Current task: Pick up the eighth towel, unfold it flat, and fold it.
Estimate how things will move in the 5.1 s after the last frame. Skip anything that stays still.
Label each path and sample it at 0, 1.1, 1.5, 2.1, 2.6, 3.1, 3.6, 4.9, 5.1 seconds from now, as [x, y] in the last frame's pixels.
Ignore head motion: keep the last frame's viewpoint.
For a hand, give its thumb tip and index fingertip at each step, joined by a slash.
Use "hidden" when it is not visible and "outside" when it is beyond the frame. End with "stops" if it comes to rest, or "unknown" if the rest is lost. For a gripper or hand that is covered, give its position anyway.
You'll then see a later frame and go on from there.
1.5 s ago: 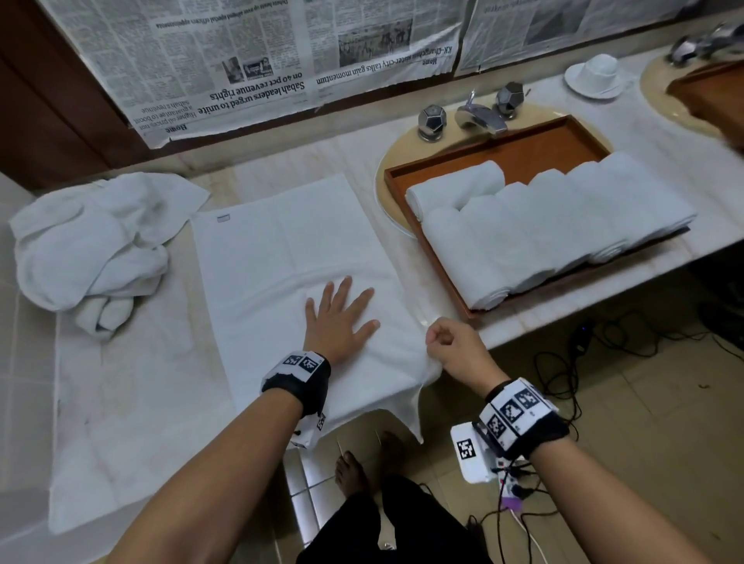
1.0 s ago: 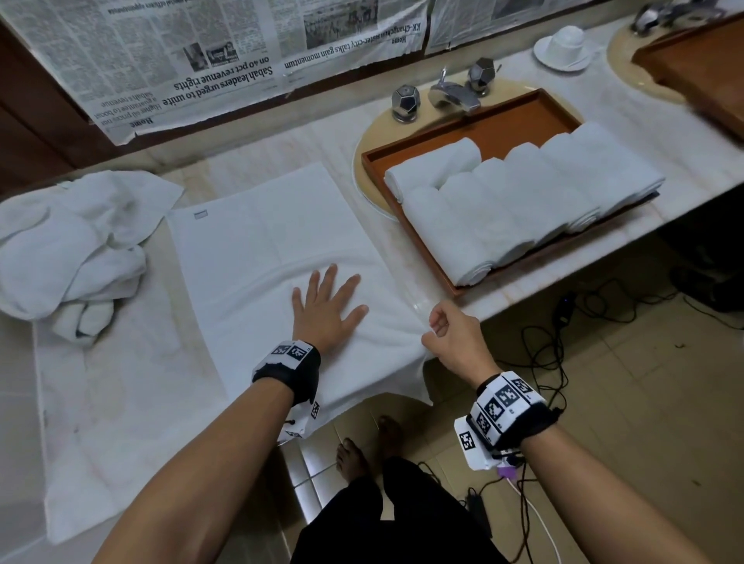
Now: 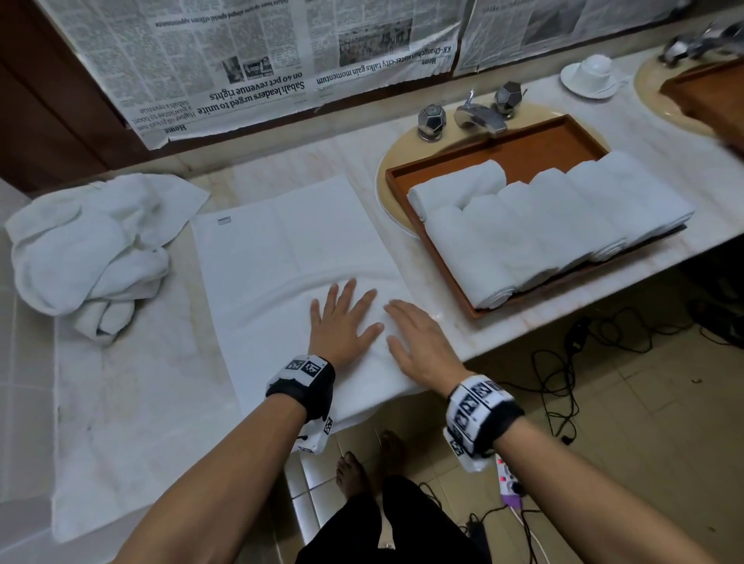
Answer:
white hand towel: [307, 302] [300, 304] [299, 271] [307, 269] [304, 283] [297, 267] [310, 266] [311, 261] [325, 256]
left hand: [383, 323]/[372, 291] [252, 266]/[236, 248] [255, 217]/[244, 206] [238, 208]/[224, 199] [274, 267]/[260, 250] [267, 215]/[262, 199] [253, 205]/[235, 190] [338, 163]/[339, 162] [345, 153]/[335, 150]
right hand: [392, 338]/[388, 309] [312, 257]/[308, 233] [286, 220]/[283, 197] [309, 186]/[316, 169] [317, 256]/[317, 230] [287, 214]/[283, 198] [344, 185]/[351, 169] [383, 232]/[387, 232] [380, 217]/[384, 217]

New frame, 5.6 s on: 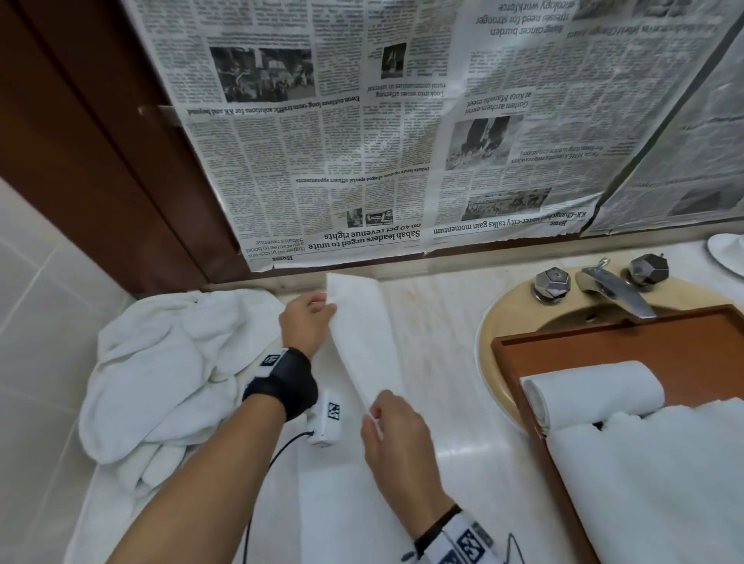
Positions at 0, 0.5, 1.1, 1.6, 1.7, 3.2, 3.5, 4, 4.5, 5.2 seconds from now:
white hand towel: [355, 424] [339, 430] [340, 431] [340, 465] [340, 464] [337, 501] [336, 503] [362, 455] [376, 447] [374, 471]
left hand: [336, 306]/[331, 303] [287, 341]/[288, 334] [286, 346]/[282, 336] [285, 385]/[289, 370] [285, 386]/[291, 376] [288, 450]/[289, 426] [294, 481]/[294, 440] [317, 407]/[315, 375] [325, 395]/[318, 367] [336, 466]/[320, 434]
right hand: [368, 415]/[373, 421] [325, 431]/[331, 441] [316, 441]/[327, 446] [336, 502]/[339, 484] [329, 513]/[332, 503] outside [346, 526]/[360, 463] [386, 405]/[393, 370] [392, 382]/[397, 350] outside/[370, 559]

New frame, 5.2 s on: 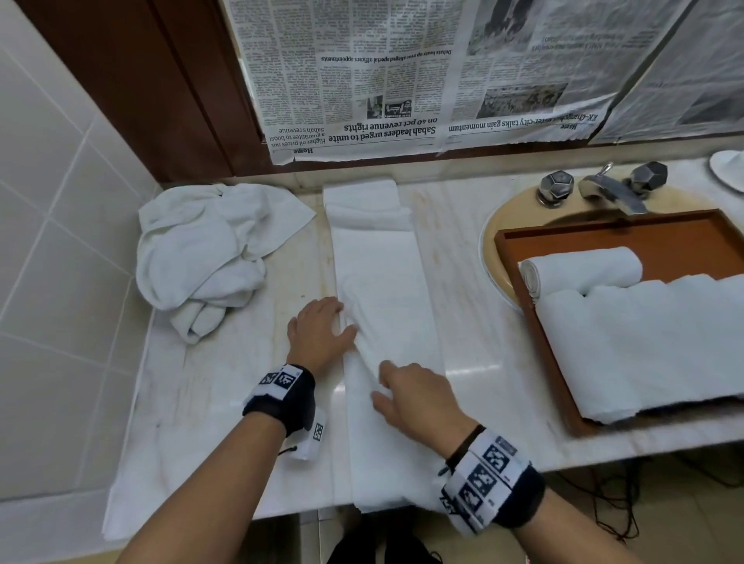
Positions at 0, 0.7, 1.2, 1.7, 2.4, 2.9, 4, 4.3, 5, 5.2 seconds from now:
white hand towel: [388, 326] [386, 330] [384, 337] [387, 330] [389, 320] [389, 324] [397, 331] [399, 334] [397, 341] [402, 340]
left hand: [356, 325]/[340, 306] [346, 338]/[340, 307] [371, 338]/[367, 308] [372, 341]/[369, 310] [375, 292]/[361, 266] [387, 342]/[373, 308] [400, 445]/[381, 366] [396, 410]/[380, 370] [393, 414]/[377, 370] [393, 416]/[378, 370]
right hand: [373, 388]/[386, 381] [345, 540]/[356, 505] [383, 336]/[384, 308] [396, 347]/[395, 321] [408, 297]/[409, 271] [407, 319]/[403, 293] [440, 372]/[431, 345] [449, 425]/[434, 399] [470, 484]/[470, 458] [477, 473]/[485, 468]

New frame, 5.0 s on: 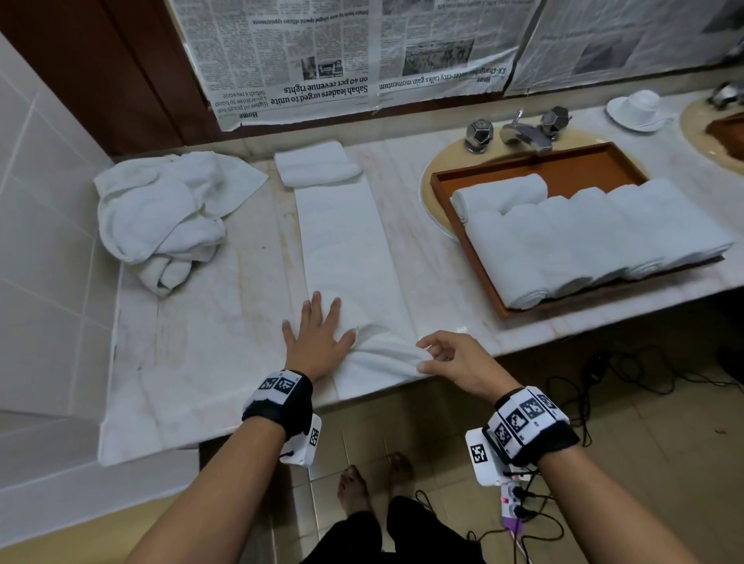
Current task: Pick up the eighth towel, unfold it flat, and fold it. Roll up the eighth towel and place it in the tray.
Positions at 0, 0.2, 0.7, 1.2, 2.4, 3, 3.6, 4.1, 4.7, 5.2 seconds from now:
left hand: [353, 330]/[337, 299] [353, 332]/[338, 299] [351, 336]/[338, 299] [355, 366]/[349, 312] [330, 337]/[320, 312] [361, 367]/[359, 349] [353, 375]/[354, 370] [345, 352]/[351, 345] [349, 351]/[346, 349] [352, 350]/[347, 347]
right hand: [419, 369]/[418, 350] [424, 359]/[430, 353] [430, 375]/[425, 372] [423, 373]/[419, 353] [392, 320]/[402, 289] [393, 376]/[388, 348] [402, 362]/[394, 350] [411, 362]/[405, 355] [403, 332]/[395, 322] [406, 353]/[401, 338]

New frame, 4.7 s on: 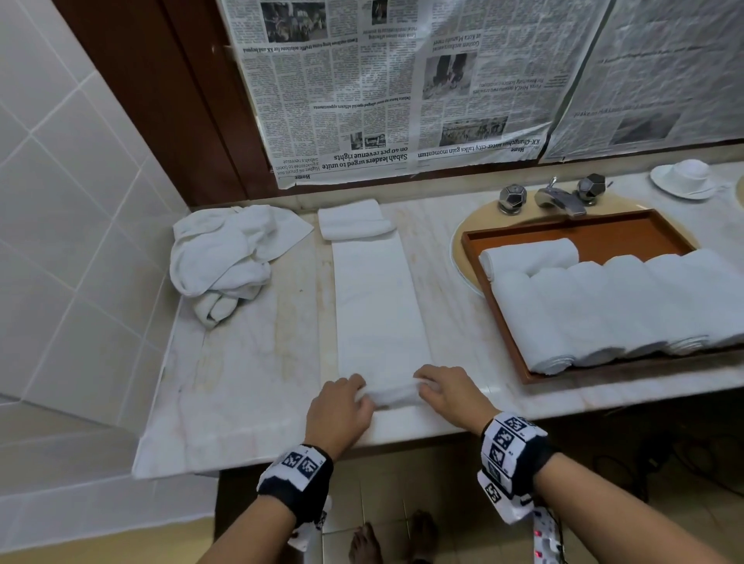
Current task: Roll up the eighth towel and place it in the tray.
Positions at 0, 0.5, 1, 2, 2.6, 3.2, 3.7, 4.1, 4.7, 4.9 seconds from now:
white hand towel: [377, 308] [376, 309] [379, 304] [377, 300] [369, 295] [374, 296] [378, 307] [376, 316] [376, 325] [382, 328]
left hand: [366, 398]/[364, 395] [370, 397]/[365, 393] [357, 364]/[355, 363] [359, 365]/[359, 350] [362, 353]/[360, 346] [372, 352]/[365, 347] [385, 368]/[380, 347] [383, 369]/[379, 352] [377, 358]/[372, 356] [382, 386]/[376, 363]
right hand: [420, 384]/[414, 374] [423, 406]/[420, 391] [417, 363]/[415, 360] [413, 375]/[409, 353] [402, 363]/[402, 342] [402, 350]/[400, 335] [395, 364]/[394, 355] [396, 379]/[392, 353] [393, 383]/[392, 361] [390, 386]/[404, 381]

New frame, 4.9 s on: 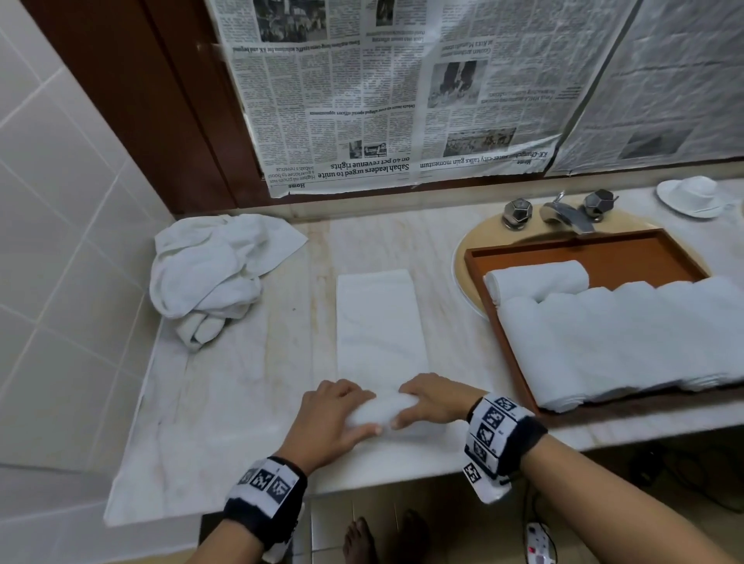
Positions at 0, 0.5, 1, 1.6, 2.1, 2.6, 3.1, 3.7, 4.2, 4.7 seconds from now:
white hand towel: [381, 358] [383, 363] [381, 372] [380, 374] [380, 377] [377, 374] [379, 382] [372, 363] [394, 371] [490, 287]
left hand: [381, 425]/[374, 395] [381, 399]/[376, 380] [386, 406]/[379, 387] [381, 385]/[372, 373] [381, 397]/[373, 373] [372, 404]/[364, 371] [376, 392]/[370, 364] [379, 386]/[352, 353] [388, 397]/[374, 364] [482, 305]/[475, 266]
right hand: [390, 424]/[405, 416] [390, 420]/[392, 393] [393, 425]/[393, 386] [394, 413]/[396, 376] [402, 429]/[398, 373] [400, 403]/[398, 358] [394, 403]/[394, 364] [388, 387]/[393, 364] [408, 400]/[414, 360] [507, 304]/[499, 275]

